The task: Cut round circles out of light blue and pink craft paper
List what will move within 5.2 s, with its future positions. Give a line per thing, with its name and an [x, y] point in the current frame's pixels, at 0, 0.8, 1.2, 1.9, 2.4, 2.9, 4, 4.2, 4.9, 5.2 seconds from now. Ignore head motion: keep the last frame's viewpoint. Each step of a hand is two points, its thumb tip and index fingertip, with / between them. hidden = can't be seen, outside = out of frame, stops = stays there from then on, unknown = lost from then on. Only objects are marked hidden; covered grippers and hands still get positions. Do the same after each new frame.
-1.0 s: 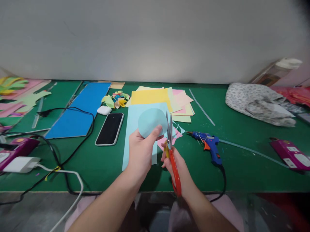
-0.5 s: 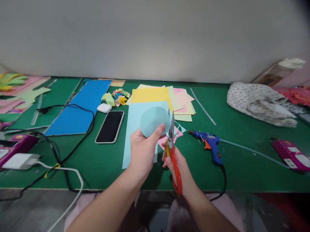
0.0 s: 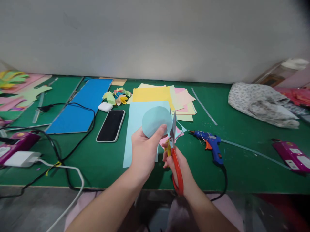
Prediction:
light blue paper circle: [157, 122] [157, 121] [156, 120] [154, 119] [154, 118] [152, 118] [150, 116] [150, 115] [148, 114] [148, 112]
left hand: [165, 127]/[162, 126] [165, 126]/[162, 124] [165, 126]/[161, 123] [164, 124]/[160, 121] [163, 123]/[159, 120] [162, 122]/[158, 119] [158, 121]/[155, 118] [158, 121]/[155, 117] [154, 120]/[151, 117] [155, 119]/[153, 117]
right hand: [164, 154]/[162, 146] [165, 152]/[161, 148] [166, 154]/[161, 150] [166, 155]/[162, 154] [169, 155]/[163, 154] [168, 156]/[163, 155] stops

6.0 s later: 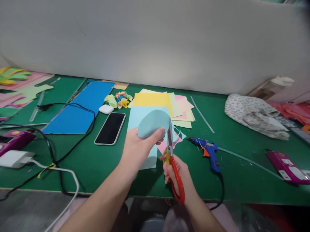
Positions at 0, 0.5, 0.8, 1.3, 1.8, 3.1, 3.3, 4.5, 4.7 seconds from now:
light blue paper circle: [154, 124] [152, 121] [152, 120] [151, 117] [153, 123] [153, 117] [155, 119] stops
left hand: [166, 129]/[161, 133] [163, 127]/[160, 131] [161, 127]/[159, 132] [159, 124]/[156, 129] [163, 129]/[162, 134] [159, 125]/[157, 130] [161, 128]/[158, 135] [160, 125]/[158, 130] [163, 127]/[161, 131]

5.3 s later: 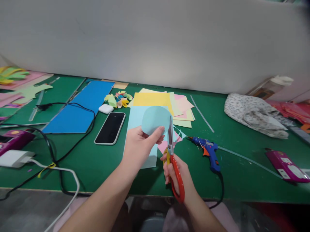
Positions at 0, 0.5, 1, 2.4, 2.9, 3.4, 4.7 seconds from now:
left hand: [163, 129]/[161, 134] [159, 125]/[157, 130] [163, 129]/[162, 136] [160, 128]/[159, 133] [156, 124]/[154, 129] [155, 124]/[153, 132] [157, 127]/[155, 137]

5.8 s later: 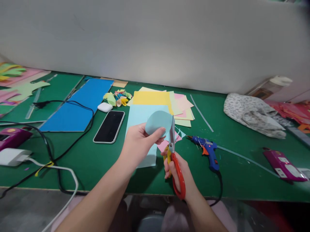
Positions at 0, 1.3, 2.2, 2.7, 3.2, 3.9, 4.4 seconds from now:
left hand: [164, 130]/[160, 138] [160, 129]/[159, 134] [161, 129]/[157, 138] [159, 129]/[155, 138] [162, 128]/[160, 134] [159, 128]/[157, 135] [156, 125]/[153, 131]

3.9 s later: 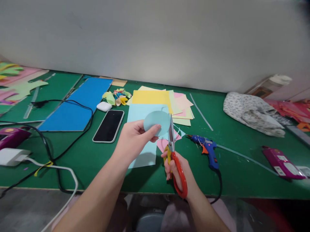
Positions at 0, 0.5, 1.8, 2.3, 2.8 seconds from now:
light blue paper circle: [157, 124] [154, 121] [153, 119] [152, 120] [159, 127]
left hand: [159, 127]/[157, 134] [155, 124]/[152, 130] [152, 122]/[139, 134] [160, 124]/[157, 127] [167, 131]/[162, 139]

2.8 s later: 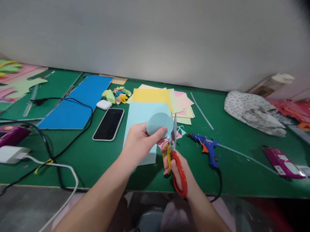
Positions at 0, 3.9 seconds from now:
right hand: [171, 156]/[161, 153] [170, 154]/[163, 144]

